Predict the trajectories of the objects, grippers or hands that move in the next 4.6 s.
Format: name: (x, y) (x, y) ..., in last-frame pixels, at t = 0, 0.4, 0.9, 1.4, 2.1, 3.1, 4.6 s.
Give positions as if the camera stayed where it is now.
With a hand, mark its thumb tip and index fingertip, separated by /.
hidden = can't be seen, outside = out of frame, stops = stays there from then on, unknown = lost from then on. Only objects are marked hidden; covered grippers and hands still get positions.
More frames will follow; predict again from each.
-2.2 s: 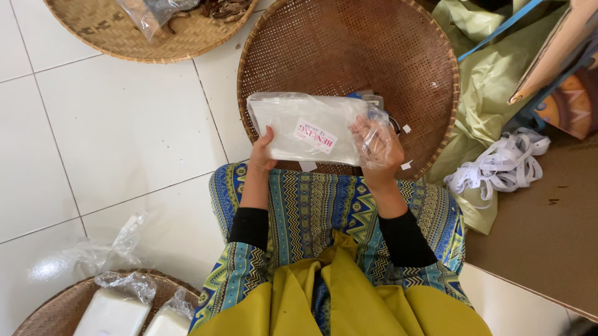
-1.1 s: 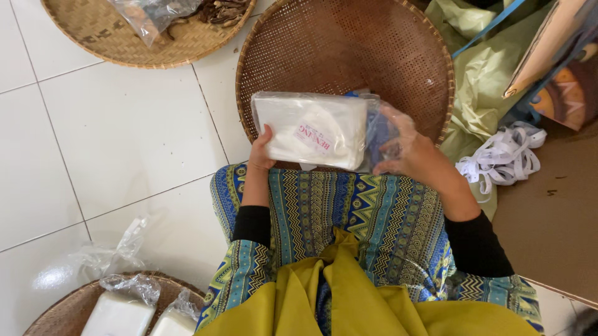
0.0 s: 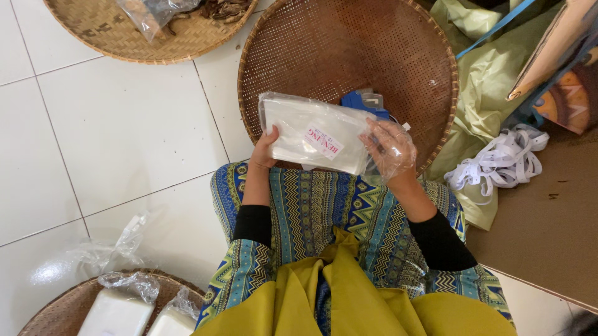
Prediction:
clear-wrapped pack of plastic bags: (318, 133) (320, 136) (301, 122) (320, 132) (308, 101) (311, 112) (306, 123)
whitish stack of plastic bags: hidden hidden hidden hidden hidden (309, 110) (395, 194)
small card with pink lettering: (322, 142) (322, 142) (302, 128) (319, 137) (306, 110) (309, 119) (393, 204)
left hand: (276, 123)/(284, 113) (255, 112)/(287, 108) (263, 113)/(289, 108) (275, 120)/(300, 109) (284, 125)/(297, 118) (315, 140)/(292, 125) (297, 104)/(282, 92)
right hand: (362, 139)/(369, 122) (357, 143)/(367, 134) (324, 142)/(340, 123) (336, 143)/(353, 126) (313, 115)/(310, 113) (315, 124)/(318, 116) (422, 232)/(422, 221)

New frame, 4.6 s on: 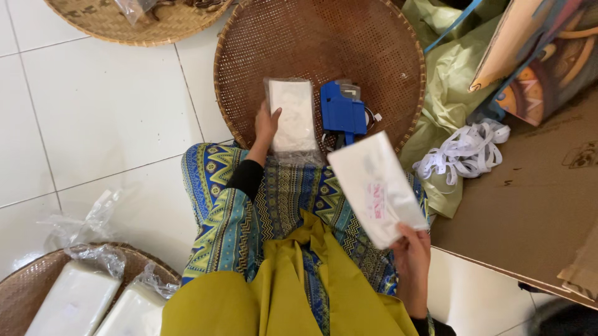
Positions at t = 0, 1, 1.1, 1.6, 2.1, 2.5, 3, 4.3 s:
clear-wrapped pack of plastic bags: (291, 119) (292, 153) stops
whitish stack of plastic bags: (377, 189) (294, 112) stops
small card with pink lettering: (377, 200) (290, 117) (289, 117) (287, 111) (275, 107) (235, 105) (229, 101) (229, 101)
blue price label gun: (343, 110) (343, 110) (343, 110) (341, 108) (341, 107) (340, 106) (348, 100) (393, 98)
left hand: (284, 102)/(270, 90) (293, 118)/(276, 112) (293, 118)/(277, 111) (292, 111)/(275, 105) (271, 108)/(269, 107) (244, 100)/(231, 96) (260, 116)/(215, 105) (272, 119)/(262, 120)
right hand: (403, 227)/(403, 216) (299, 144)/(301, 139) (313, 149)/(314, 141) (327, 128)/(347, 123) (323, 135)/(355, 127) (329, 129)/(355, 127) (336, 122)/(359, 118) (360, 129)/(366, 125)

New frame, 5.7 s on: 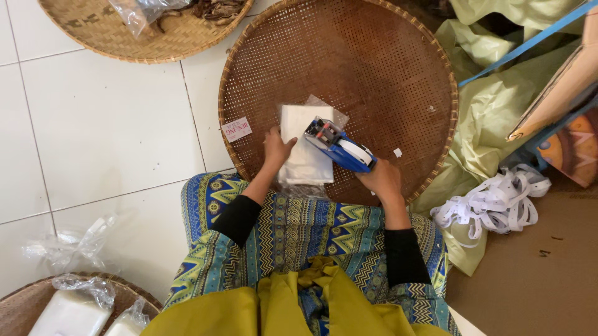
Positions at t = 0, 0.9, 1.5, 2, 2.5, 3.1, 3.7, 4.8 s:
blue price label gun: (340, 147) (383, 152) (386, 161) (388, 158) (398, 150) (409, 167) (405, 168) (403, 168)
single clear plastic bag: (310, 140) (341, 134) (286, 106) (293, 109) (293, 109) (293, 109) (293, 109) hidden
single clear plastic bag: hidden hidden hidden (345, 138) (348, 138) (349, 136) (347, 130) (297, 112)
left hand: (298, 137)/(281, 126) (327, 131)/(315, 135) (290, 114)/(280, 107) (331, 143)/(321, 142) (333, 142)/(325, 141) (335, 143)/(329, 143) (330, 132)/(330, 131) (311, 124)/(309, 116)
right hand: (358, 173)/(364, 163) (410, 178)/(420, 175) (399, 185)/(406, 174) (408, 183)/(413, 165) (423, 176)/(437, 166) (424, 193)/(432, 181) (425, 194)/(430, 184) (423, 195)/(427, 184)

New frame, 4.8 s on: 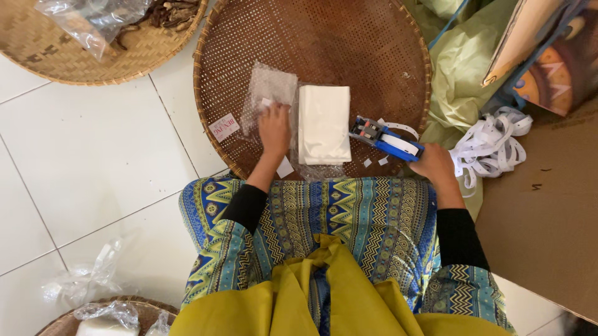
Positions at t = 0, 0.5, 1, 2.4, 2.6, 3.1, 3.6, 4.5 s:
blue price label gun: (386, 140) (388, 132) (362, 124) (379, 135) (374, 130) (367, 123) (383, 136) (382, 140)
single clear plastic bag: hidden (325, 125) (327, 125) (264, 105) (264, 105) (264, 105) hidden hidden
single clear plastic bag: hidden hidden hidden (322, 120) (323, 121) (325, 122) (268, 104) (275, 103)
left hand: (288, 114)/(284, 106) (303, 122)/(296, 126) (304, 122)/(299, 123) (299, 119)/(294, 123) (301, 121)/(296, 123) (305, 122)/(300, 124) (247, 107)/(244, 109) (300, 117)/(294, 123)
right hand: (410, 162)/(412, 151) (410, 154)/(417, 140) (388, 142)/(393, 128) (403, 155)/(409, 142) (393, 150)/(402, 136) (393, 146)/(401, 133) (407, 159)/(420, 149) (406, 159)/(415, 150)

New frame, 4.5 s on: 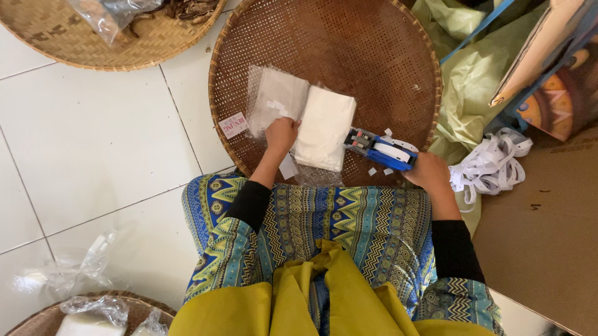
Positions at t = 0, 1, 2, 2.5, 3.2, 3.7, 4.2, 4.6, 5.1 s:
blue price label gun: (380, 150) (387, 143) (380, 151) (375, 143) (384, 141) (383, 144) (382, 144) (383, 145) (379, 138)
single clear plastic bag: (323, 127) (329, 126) (281, 105) (281, 105) (281, 105) hidden hidden hidden hidden
single clear plastic bag: hidden hidden hidden (327, 125) (328, 126) (279, 105) stops
left hand: (301, 121)/(295, 127) (313, 126)/(312, 128) (311, 128)/(297, 128) (306, 121)/(300, 124) (308, 123)/(301, 128) (257, 103)/(248, 98) (310, 130)/(300, 129) (305, 122)/(300, 125) (308, 129)/(304, 129)
right hand: (402, 171)/(412, 163) (408, 170)/(420, 160) (401, 176)/(412, 165) (390, 165)/(401, 153) (411, 164)/(424, 153) (405, 168)/(409, 148) (402, 166)/(407, 147) (403, 166)/(407, 147) (395, 162)/(402, 145)

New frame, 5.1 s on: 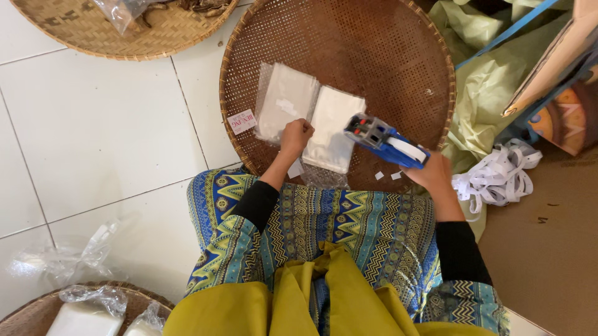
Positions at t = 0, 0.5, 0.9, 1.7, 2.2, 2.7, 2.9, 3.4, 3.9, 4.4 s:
blue price label gun: (386, 142) (378, 137) (392, 151) (388, 153) (386, 154) (387, 151) (383, 138) (371, 134) (392, 149) (389, 149)
single clear plastic bag: (334, 127) (334, 127) (319, 114) (287, 102) (287, 102) (287, 102) (287, 102) (287, 102) (287, 102) hidden
single clear plastic bag: hidden hidden hidden (333, 129) (333, 129) (331, 126) (331, 127) (333, 127) (334, 126) (290, 102)
left hand: (315, 128)/(311, 129) (316, 128)/(311, 129) (300, 117)/(300, 116) (318, 131)/(301, 127) (316, 132)/(303, 128) (309, 122)/(305, 125) (312, 126)/(307, 129) (314, 125)/(310, 129) (314, 123)/(310, 125) (269, 100)/(257, 91)
right hand: (400, 166)/(408, 150) (397, 160)/(408, 147) (418, 177)/(427, 162) (408, 174)/(411, 155) (407, 176)/(412, 159) (405, 173)/(409, 153) (396, 163)/(406, 150) (387, 157)/(400, 147) (416, 174)/(427, 163) (408, 174)/(420, 164)

